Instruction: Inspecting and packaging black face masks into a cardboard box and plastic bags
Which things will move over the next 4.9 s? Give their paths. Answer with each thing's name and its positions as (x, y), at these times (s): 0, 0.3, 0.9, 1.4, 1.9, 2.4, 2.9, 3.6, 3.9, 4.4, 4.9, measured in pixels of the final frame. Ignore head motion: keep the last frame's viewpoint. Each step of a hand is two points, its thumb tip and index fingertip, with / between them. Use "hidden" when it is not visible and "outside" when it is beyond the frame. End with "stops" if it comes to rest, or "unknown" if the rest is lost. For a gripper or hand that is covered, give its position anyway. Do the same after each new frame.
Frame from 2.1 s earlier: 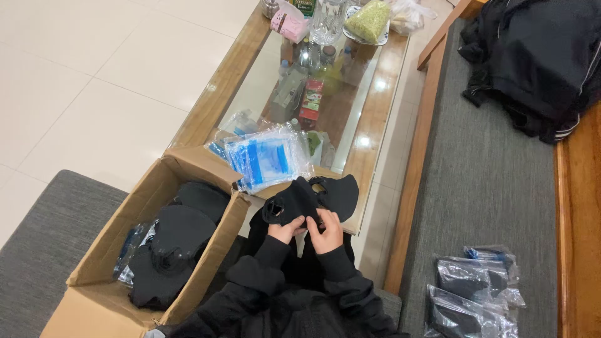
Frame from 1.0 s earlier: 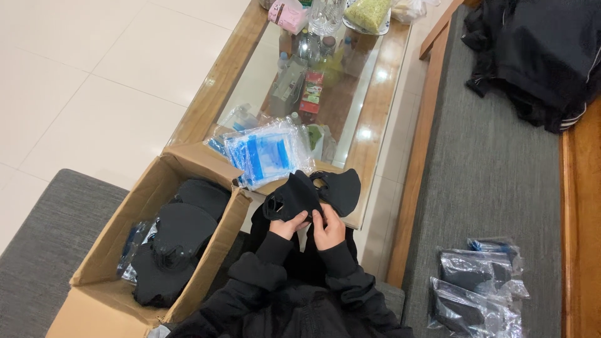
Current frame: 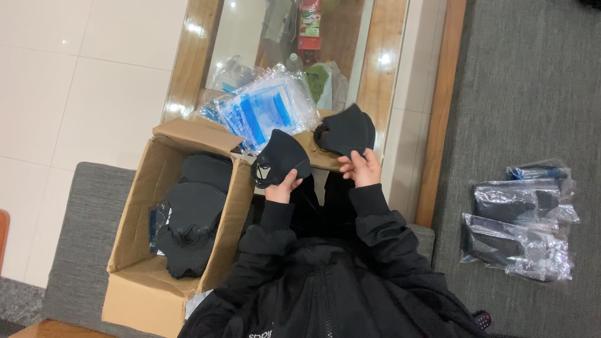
stack of black face masks: (283, 159) (285, 158) (291, 155) (296, 156) (304, 157) (306, 161) (313, 168) (299, 160) (303, 160) (299, 159) (296, 161)
black face mask: hidden hidden hidden hidden hidden hidden hidden (305, 157) (309, 158) (308, 157) (350, 130)
left hand: (297, 163)/(293, 172) (300, 168)/(295, 179) (306, 169)/(296, 167) (312, 167)/(303, 163) (319, 170)/(308, 162) (321, 173)/(311, 166) (326, 178)/(311, 165) (316, 168)/(304, 161) (323, 170)/(309, 161) (317, 171)/(308, 164) (307, 173)/(294, 168)
right hand: (353, 151)/(356, 151) (359, 152)/(361, 152) (355, 150)/(362, 142) (352, 154)/(360, 141) (321, 161)/(327, 143) (326, 162)/(334, 141) (329, 161)/(331, 142) (317, 173)/(318, 168) (326, 169)/(324, 166) (323, 169)/(323, 168) (359, 144)/(360, 145)

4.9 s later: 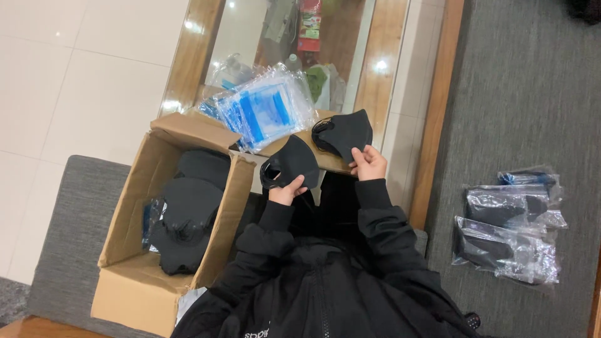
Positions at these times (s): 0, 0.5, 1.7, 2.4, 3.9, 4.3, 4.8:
left hand: (302, 175)/(289, 170) (305, 177)/(292, 172) (310, 176)/(299, 169) (317, 174)/(304, 165) (312, 172)/(299, 163) (309, 172)/(298, 165) (315, 173)/(303, 163)
right hand: (354, 148)/(355, 149) (356, 150)/(369, 137) (357, 148)/(366, 132) (326, 170)/(331, 148) (322, 172)/(325, 155) (318, 175)/(321, 164) (321, 174)/(320, 169)

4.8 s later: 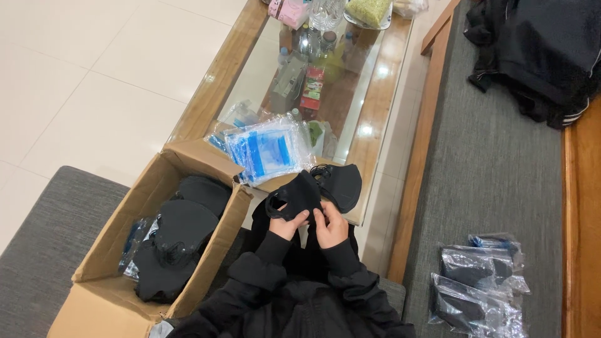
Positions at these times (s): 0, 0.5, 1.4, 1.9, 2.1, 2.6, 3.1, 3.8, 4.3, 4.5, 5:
black face mask: (301, 194) (301, 201) (344, 180) stops
left hand: (310, 211)/(298, 201) (302, 211)/(292, 200) (295, 208)/(287, 213) (300, 208)/(292, 209) (301, 211)/(294, 212) (302, 212)/(294, 211) (305, 212)/(295, 205) (311, 212)/(299, 203) (310, 211)/(301, 203) (309, 210)/(300, 203) (304, 206)/(295, 200)
right hand: (316, 211)/(316, 207) (323, 204)/(325, 198) (351, 196)/(359, 189) (349, 197)/(357, 185) (348, 198)/(356, 184) (349, 197)/(356, 185) (350, 197)/(357, 184) (320, 206)/(326, 188) (319, 206)/(322, 190) (317, 206)/(318, 205) (309, 211)/(311, 208)

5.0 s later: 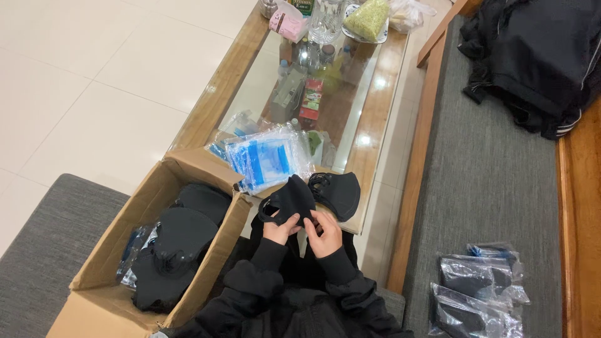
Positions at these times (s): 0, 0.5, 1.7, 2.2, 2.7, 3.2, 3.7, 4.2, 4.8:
stack of black face masks: (289, 201) (291, 202) (293, 203) (277, 202) (281, 203) (287, 204) (289, 204) (296, 204) (300, 206)
black face mask: (297, 198) (298, 200) (300, 201) (328, 186) (342, 189) stops
left hand: (301, 213)/(293, 208) (303, 215)/(294, 209) (306, 223)/(297, 213) (287, 217)/(280, 222) (293, 217)/(287, 222) (299, 220)/(290, 217) (297, 220)/(291, 218) (304, 217)/(295, 211) (312, 219)/(304, 213)
right hand: (306, 218)/(308, 215) (309, 218)/(314, 209) (316, 216)/(316, 211) (334, 205)/(337, 203) (347, 203)/(351, 202) (347, 205)/(358, 195) (349, 204)/(357, 195) (342, 203)/(347, 193) (317, 214)/(322, 199)

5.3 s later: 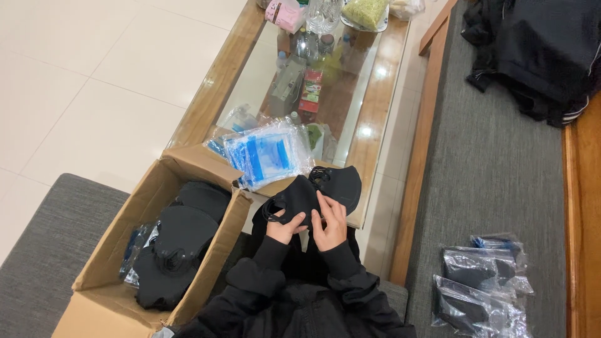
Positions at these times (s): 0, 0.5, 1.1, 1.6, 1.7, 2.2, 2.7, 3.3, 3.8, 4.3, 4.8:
stack of black face masks: (293, 202) (294, 202) (293, 200) (294, 201) (295, 201) (294, 199) (278, 200) (285, 202) (289, 201) (294, 201) (299, 201)
black face mask: hidden hidden (299, 197) (300, 198) (301, 198) (300, 202) (337, 184) stops
left hand: (306, 212)/(298, 209) (309, 213)/(300, 208) (306, 209)/(290, 207) (309, 213)/(301, 208) (310, 215)/(302, 209) (305, 216)/(297, 208) (285, 215)/(269, 210) (294, 218)/(281, 210) (297, 215)/(287, 208) (303, 215)/(294, 207) (309, 216)/(300, 206)
right hand: (315, 211)/(318, 192) (317, 212)/(322, 192) (309, 216)/(308, 210) (310, 214)/(310, 211) (313, 213)/(313, 211) (316, 210)/(316, 206) (345, 197)/(346, 194) (350, 198)/(361, 192) (349, 197)/(358, 187) (350, 195)/(358, 186) (325, 204)/(323, 197)

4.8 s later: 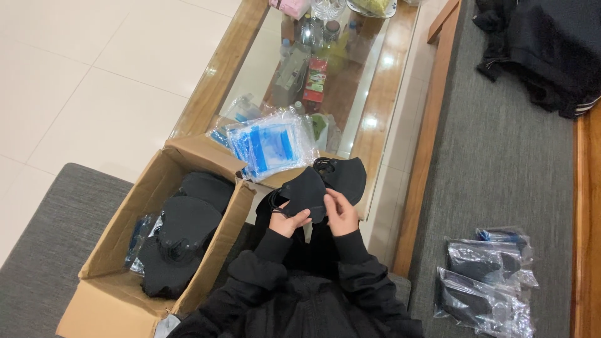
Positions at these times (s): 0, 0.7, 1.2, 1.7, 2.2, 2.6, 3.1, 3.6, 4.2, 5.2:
stack of black face masks: (301, 194) (300, 194) (295, 192) (295, 191) (293, 191) (294, 192) (285, 190) (290, 192) (296, 191) (299, 191)
black face mask: hidden hidden (301, 191) (301, 191) (299, 190) (297, 196) (341, 172) (344, 177) stops
left hand: (311, 210)/(302, 199) (312, 209)/(303, 201) (311, 206)/(301, 200) (310, 206)/(302, 198) (310, 206)/(300, 199) (310, 209)/(297, 199) (293, 211)/(283, 201) (298, 212)/(282, 203) (303, 210)/(294, 201) (308, 208)/(298, 199)
right hand: (327, 198)/(326, 190) (318, 204)/(321, 186) (311, 208)/(310, 202) (314, 209)/(310, 203) (315, 208)/(311, 203) (316, 207)/(315, 201) (350, 185)/(350, 184) (355, 191)/(361, 185) (351, 189)/(358, 178) (348, 190)/(357, 177)

